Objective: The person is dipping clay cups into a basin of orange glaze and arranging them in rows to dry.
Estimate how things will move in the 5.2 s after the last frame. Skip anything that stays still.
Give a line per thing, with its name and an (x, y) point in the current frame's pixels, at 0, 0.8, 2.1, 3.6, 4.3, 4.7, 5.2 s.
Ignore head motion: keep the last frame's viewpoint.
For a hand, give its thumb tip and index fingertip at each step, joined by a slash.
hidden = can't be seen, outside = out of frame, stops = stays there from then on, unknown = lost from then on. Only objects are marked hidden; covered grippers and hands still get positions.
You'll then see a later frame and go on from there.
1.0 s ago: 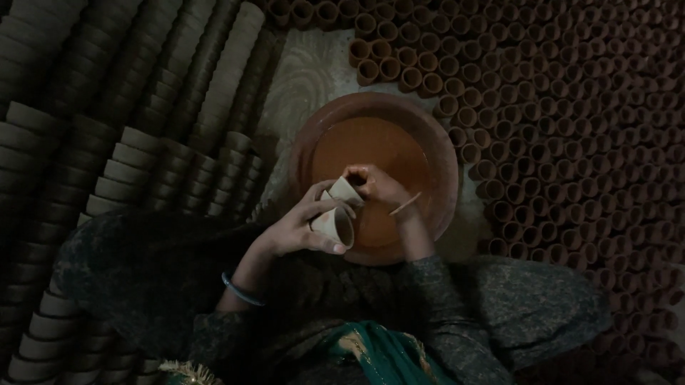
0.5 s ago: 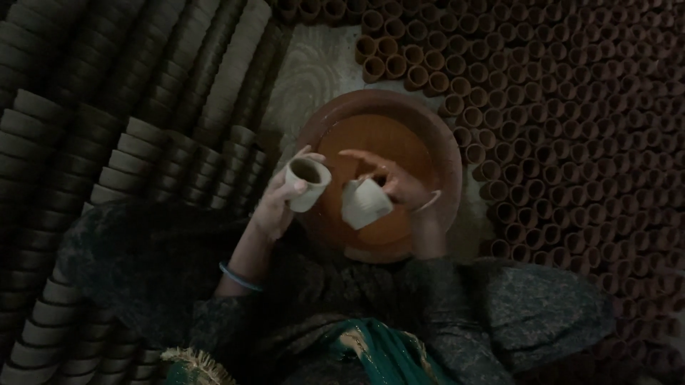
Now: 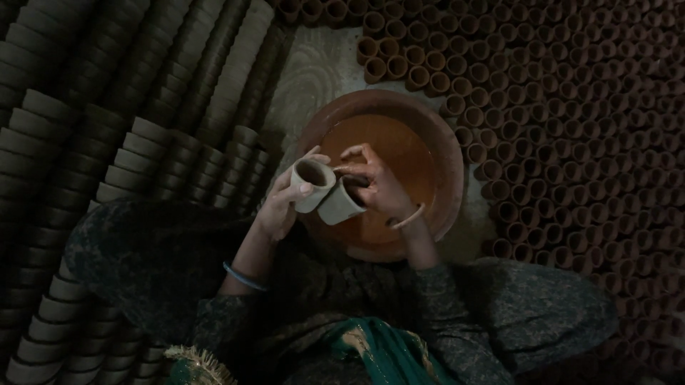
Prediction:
bunch of clay cups: (341, 201) (334, 205) (387, 174) (370, 179) (369, 186) (358, 196) (372, 165)
clay cup: (311, 184) (311, 169) (394, 166) hidden hidden hidden hidden
left hand: (312, 186)/(318, 152) (327, 177)/(300, 150) (311, 161)/(295, 138) (321, 169)/(308, 148) (319, 169)/(305, 148) (312, 154)/(301, 135) (299, 113)/(284, 95)
right hand: (341, 187)/(331, 171) (342, 200)/(330, 166) (376, 180)/(389, 167) (370, 203)/(354, 178) (358, 195)/(352, 183) (365, 199)/(357, 183) (376, 179)/(375, 174)

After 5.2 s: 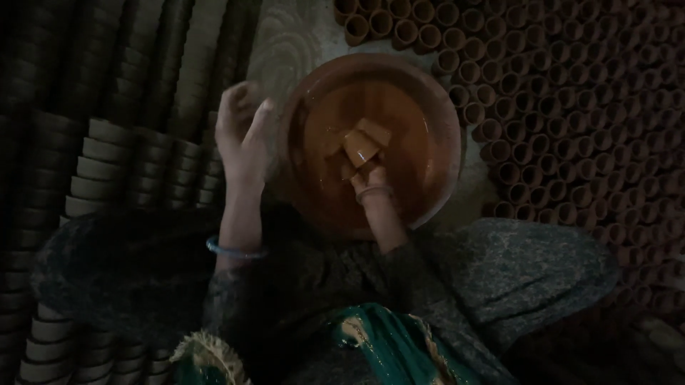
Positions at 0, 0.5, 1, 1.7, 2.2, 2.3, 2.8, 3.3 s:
bunch of clay cups: (363, 145) (365, 194) (346, 210) (335, 234) (328, 225) (322, 220) (315, 195) (326, 191)
left hand: (269, 103)/(252, 85) (302, 101)/(285, 71) (300, 96)/(296, 67) (312, 84)/(309, 61) (256, 89)/(242, 70) (245, 105)/(233, 85) (238, 164)/(224, 132) (243, 149)/(236, 133)
right hand: (368, 160)/(367, 154) (371, 155)/(365, 152) (396, 152)/(388, 150) (352, 237)/(346, 233) (352, 238)/(344, 231) (340, 222)/(331, 216) (338, 198)/(327, 191) (349, 192)/(338, 181)

